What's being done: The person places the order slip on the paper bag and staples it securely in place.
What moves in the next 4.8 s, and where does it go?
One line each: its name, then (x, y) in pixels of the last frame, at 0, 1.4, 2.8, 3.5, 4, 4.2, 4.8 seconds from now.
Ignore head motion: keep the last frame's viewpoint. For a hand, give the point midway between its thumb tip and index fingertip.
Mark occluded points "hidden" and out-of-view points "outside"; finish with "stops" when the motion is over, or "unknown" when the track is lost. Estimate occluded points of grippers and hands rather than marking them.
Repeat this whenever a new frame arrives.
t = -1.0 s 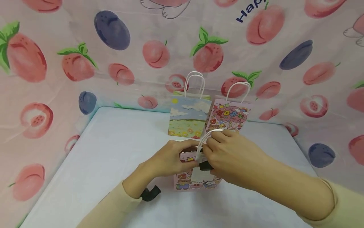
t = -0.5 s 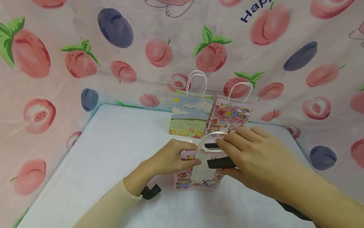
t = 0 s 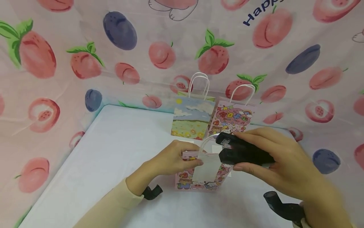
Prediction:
pink cartoon paper bag: (201, 172) (211, 169) (208, 167) (203, 163) (183, 149) (171, 142) (155, 127)
white order slip: (206, 168) (210, 163) (206, 161) (202, 157) (180, 141) (168, 133) (151, 119)
black stapler: (245, 151) (271, 140) (256, 157) stops
left hand: (205, 161) (199, 154) (194, 151) (190, 146) (168, 130) (156, 122) (140, 107)
right hand: (237, 152) (276, 128) (258, 149) stops

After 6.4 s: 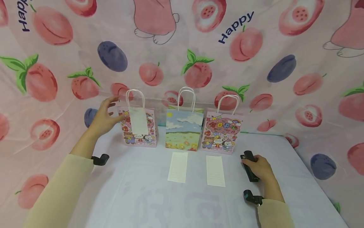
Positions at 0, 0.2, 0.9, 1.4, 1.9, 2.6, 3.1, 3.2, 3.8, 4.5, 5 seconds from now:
black stapler: (250, 166) (249, 166) (249, 165) (248, 165) (248, 165) (247, 165) (241, 162) stops
left hand: (124, 106) (124, 107) (143, 122) (158, 131) (166, 128) (169, 126) (168, 124) (168, 123) (170, 120) stops
right hand: (250, 158) (250, 158) (250, 158) (250, 158) (250, 158) (249, 156) (246, 139) (239, 137) (204, 134) (198, 133) (199, 133)

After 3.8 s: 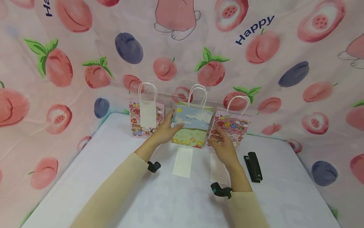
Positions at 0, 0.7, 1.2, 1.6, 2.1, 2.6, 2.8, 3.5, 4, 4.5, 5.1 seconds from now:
landscape print paper bag: (191, 126) (192, 126) (192, 126) (192, 128) (191, 131) (197, 145) (200, 146) (200, 156) (204, 156) (204, 162) (204, 171)
left hand: (179, 116) (180, 114) (180, 114) (180, 116) (178, 123) (183, 135) (182, 139) (184, 145) (186, 148) (186, 157) (186, 167)
right hand: (212, 132) (206, 131) (206, 131) (208, 131) (210, 137) (218, 146) (221, 143) (216, 149) (220, 146) (220, 152) (219, 164)

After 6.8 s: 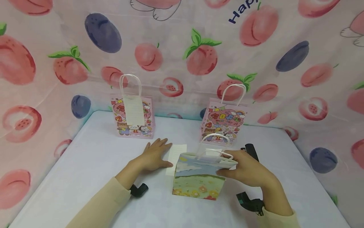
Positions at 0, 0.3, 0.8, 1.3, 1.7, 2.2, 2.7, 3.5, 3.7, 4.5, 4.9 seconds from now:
landscape print paper bag: (200, 177) (201, 176) (204, 177) (205, 176) (205, 176) (205, 177) (203, 178) (201, 176) (202, 174) (201, 168) (195, 170)
white order slip: (175, 158) (175, 158) (175, 158) (175, 158) (175, 158) (173, 161) (172, 161) (168, 159) (166, 155) (159, 161) (169, 166)
right hand: (214, 165) (214, 165) (218, 162) (219, 161) (220, 161) (219, 163) (216, 164) (217, 160) (219, 159) (216, 155) (210, 155)

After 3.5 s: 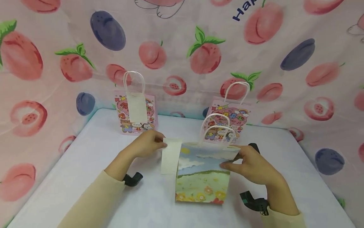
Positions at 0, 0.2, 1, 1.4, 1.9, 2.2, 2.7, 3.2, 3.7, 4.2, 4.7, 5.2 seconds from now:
landscape print paper bag: (204, 174) (204, 171) (203, 166) (198, 168) (196, 168) (195, 169) (192, 171) (190, 175) (187, 180) (195, 176) (191, 176) (192, 171)
white order slip: (171, 156) (169, 153) (161, 158) (171, 162) (178, 160) (180, 160) (186, 163) (189, 164) (191, 169) (197, 166) (194, 166) (195, 161)
left hand: (168, 144) (164, 140) (157, 144) (163, 148) (172, 147) (173, 145) (182, 147) (185, 151) (190, 155) (192, 157) (191, 155) (188, 154)
right hand: (220, 158) (221, 157) (219, 153) (213, 153) (213, 154) (213, 155) (209, 157) (207, 159) (203, 153) (208, 151) stops

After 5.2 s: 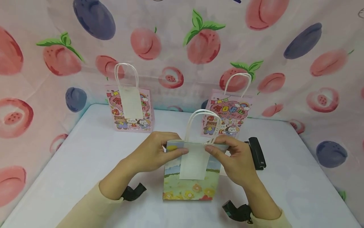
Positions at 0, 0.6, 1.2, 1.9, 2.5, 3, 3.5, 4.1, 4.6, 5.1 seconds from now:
black stapler: (256, 153) (256, 153) (256, 153) (256, 153) (256, 153) (252, 151) (252, 146) (259, 135) (255, 136) (220, 147)
landscape print paper bag: (192, 171) (184, 158) (180, 153) stops
white order slip: (195, 161) (187, 149) (182, 144) stops
left hand: (187, 153) (178, 142) (174, 137) (175, 137) stops
right hand: (209, 148) (216, 140) (240, 125) (259, 126) (258, 139) (258, 147) (259, 143) (263, 129) (263, 124) (239, 133)

